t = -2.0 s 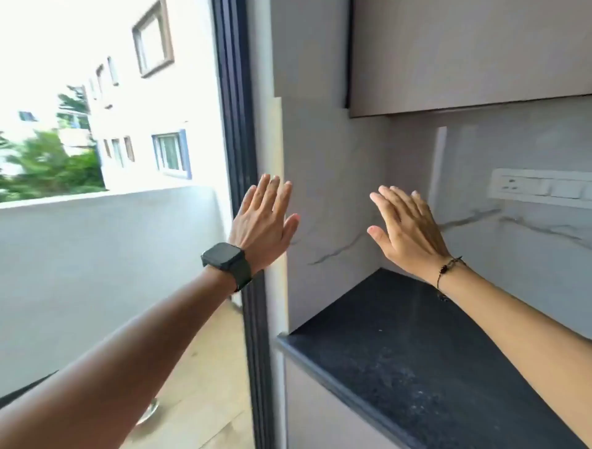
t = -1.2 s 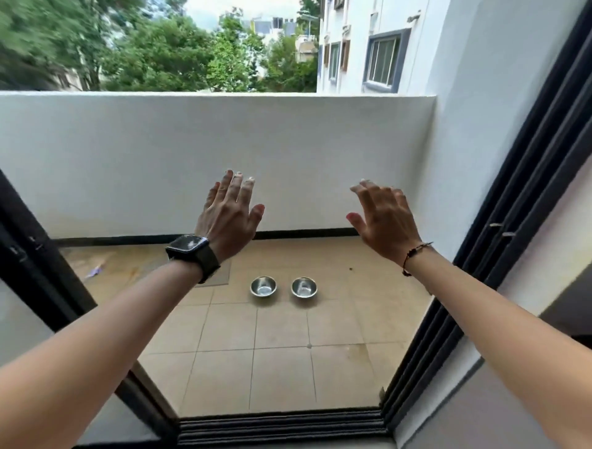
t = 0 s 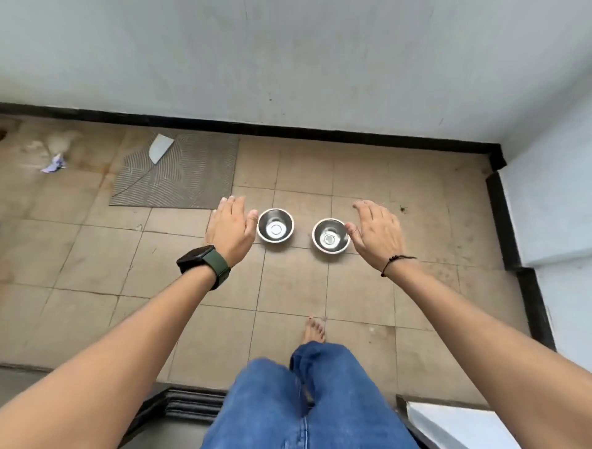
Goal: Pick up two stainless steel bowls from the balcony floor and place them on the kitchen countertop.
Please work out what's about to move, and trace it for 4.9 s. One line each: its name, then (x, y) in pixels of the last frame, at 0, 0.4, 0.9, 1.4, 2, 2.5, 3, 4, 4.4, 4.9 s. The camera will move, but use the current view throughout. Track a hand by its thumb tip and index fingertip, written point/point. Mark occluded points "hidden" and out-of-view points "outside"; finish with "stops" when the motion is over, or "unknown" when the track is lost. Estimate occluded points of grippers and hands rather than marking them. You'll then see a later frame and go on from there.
stainless steel bowl: (276, 226) (276, 226) (276, 226) (270, 229) (306, 199) (386, 147) (487, 269) hidden hidden hidden
stainless steel bowl: (330, 236) (330, 236) (330, 236) (332, 237) (370, 201) (454, 206) outside hidden hidden hidden
left hand: (251, 209)/(241, 198) (273, 209)/(275, 213) (281, 230)/(281, 230) (291, 272)/(282, 266) (295, 231)/(297, 232) (360, 154)/(365, 149) (438, 255)/(451, 251) outside unknown
right hand: (346, 219)/(355, 205) (344, 190)/(351, 184) (336, 227)/(349, 223) (344, 246)/(345, 244) (379, 220)/(383, 214) (445, 240)/(458, 241) outside unknown

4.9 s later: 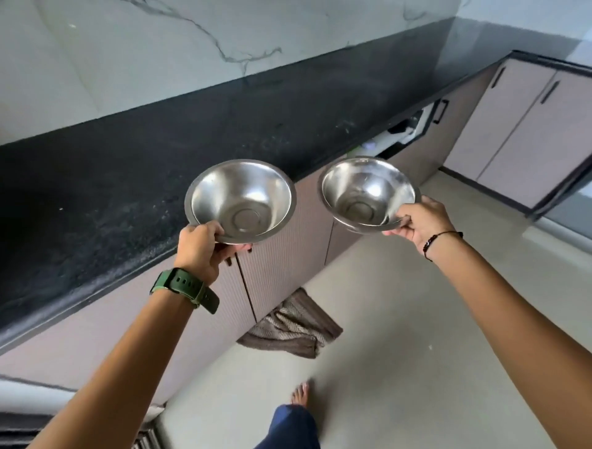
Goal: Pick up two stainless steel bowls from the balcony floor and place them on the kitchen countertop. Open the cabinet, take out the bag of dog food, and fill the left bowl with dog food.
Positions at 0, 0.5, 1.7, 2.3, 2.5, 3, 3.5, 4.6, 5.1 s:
stainless steel bowl: (240, 201) (193, 132) (136, 121) (139, 115) (140, 114) (139, 113) hidden hidden hidden
stainless steel bowl: (368, 194) (292, 105) (207, 95) (219, 91) (219, 91) (220, 91) hidden hidden hidden
left hand: (224, 232)/(224, 222) (187, 166)/(175, 157) (133, 157)/(118, 158) (132, 144)/(124, 148) (119, 138)/(120, 149) (69, 40)/(39, 47) outside unknown
right hand: (397, 215)/(396, 201) (319, 127)/(315, 115) (229, 112)/(224, 106) (239, 105)/(240, 105) (234, 98)/(242, 104) (184, 28)/(192, 20) outside outside unknown

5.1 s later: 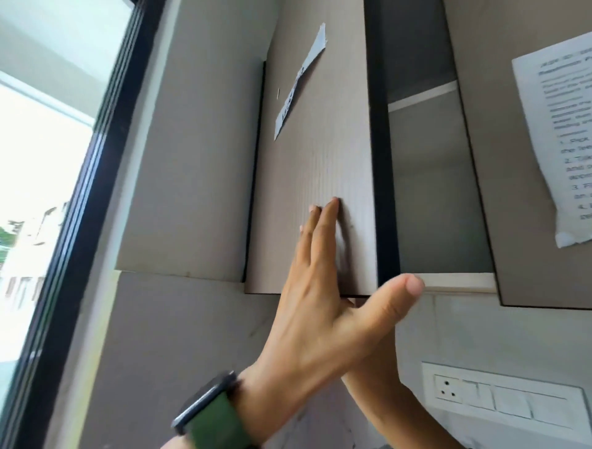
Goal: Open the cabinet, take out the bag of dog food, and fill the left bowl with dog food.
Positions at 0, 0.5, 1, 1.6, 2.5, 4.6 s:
cabinet door with WS 19 label: (319, 148) (227, 118) (166, 121) (154, 126) (282, 200) (282, 200)
cabinet door with instruction sheet: (535, 153) (535, 153) hidden hidden outside hidden
left hand: (423, 286)/(337, 181) (189, 244)/(218, 222) outside outside (487, 301)/(477, 273) unknown

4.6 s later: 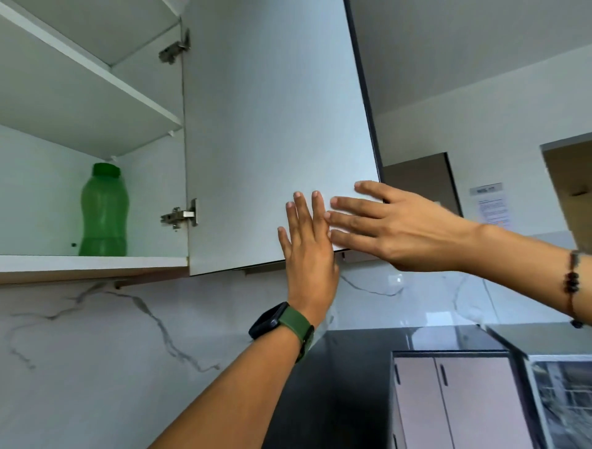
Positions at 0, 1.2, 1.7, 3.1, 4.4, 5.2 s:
cabinet door with instruction sheet: (278, 134) (294, 153) (257, 184) hidden hidden hidden
left hand: (324, 243)/(308, 190) (298, 278)/(305, 230) (71, 278)/(77, 226) unknown
right hand: (362, 230)/(336, 220) (351, 270)/(336, 246) (147, 282)/(148, 277) unknown

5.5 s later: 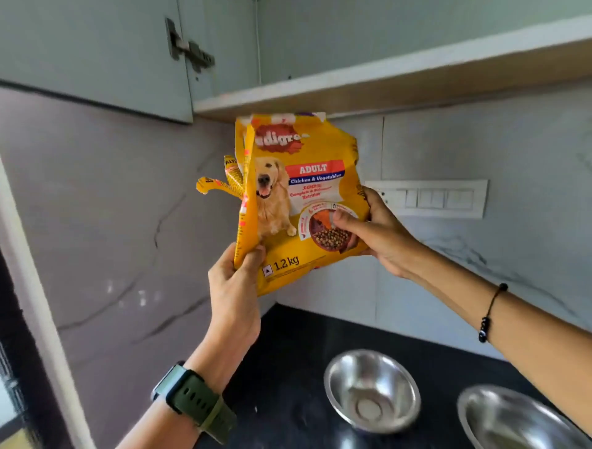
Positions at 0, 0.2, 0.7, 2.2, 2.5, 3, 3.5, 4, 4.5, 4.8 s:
yellow Pedigree dog food bag: (300, 199) (329, 292) outside (440, 393) (438, 380) (427, 376) (428, 377) (429, 376) (431, 374) (429, 364)
left hand: (260, 245)/(268, 241) (292, 344)/(305, 337) outside (432, 437)/(407, 406) (429, 422)/(414, 404) (421, 415)/(409, 403) (424, 415)/(410, 401) (427, 416)/(415, 406) (426, 413)/(414, 404) (427, 413)/(411, 399)
right hand: (328, 212)/(340, 187) (366, 312)/(373, 268) outside (485, 404)/(470, 375) (482, 390)/(469, 365) (469, 377)/(446, 348) (468, 378)/(437, 352) (472, 377)/(440, 349) (472, 375)/(440, 340) (470, 370)/(440, 341)

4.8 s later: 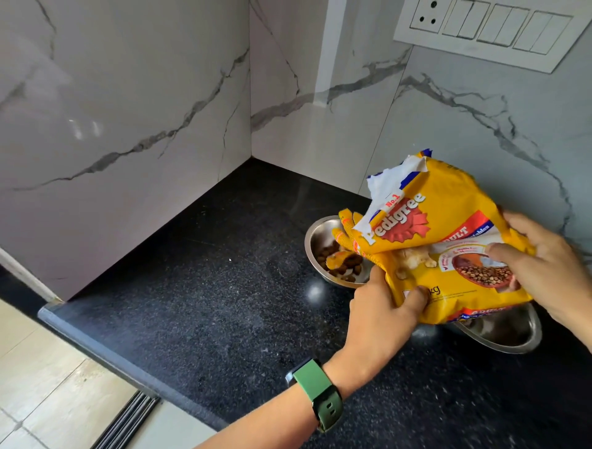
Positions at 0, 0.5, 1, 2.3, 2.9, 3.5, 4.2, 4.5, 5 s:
yellow Pedigree dog food bag: (441, 241) (441, 243) (445, 247) (446, 257) (456, 256) (451, 246) (446, 238) (442, 245) (440, 240)
left hand: (429, 287)/(404, 270) (427, 288)/(403, 273) (429, 288)/(406, 275) (426, 297)/(409, 285) (437, 296)/(418, 278) (427, 285)/(412, 276) (422, 275)/(404, 264) (419, 279)/(400, 268) (417, 274)/(397, 263)
right hand: (481, 250)/(471, 220) (487, 253)/(474, 218) (492, 254)/(480, 221) (500, 256)/(485, 222) (509, 257)/(496, 223) (508, 250)/(498, 219) (502, 245)/(491, 213) (496, 245)/(482, 215) (494, 239)/(488, 202)

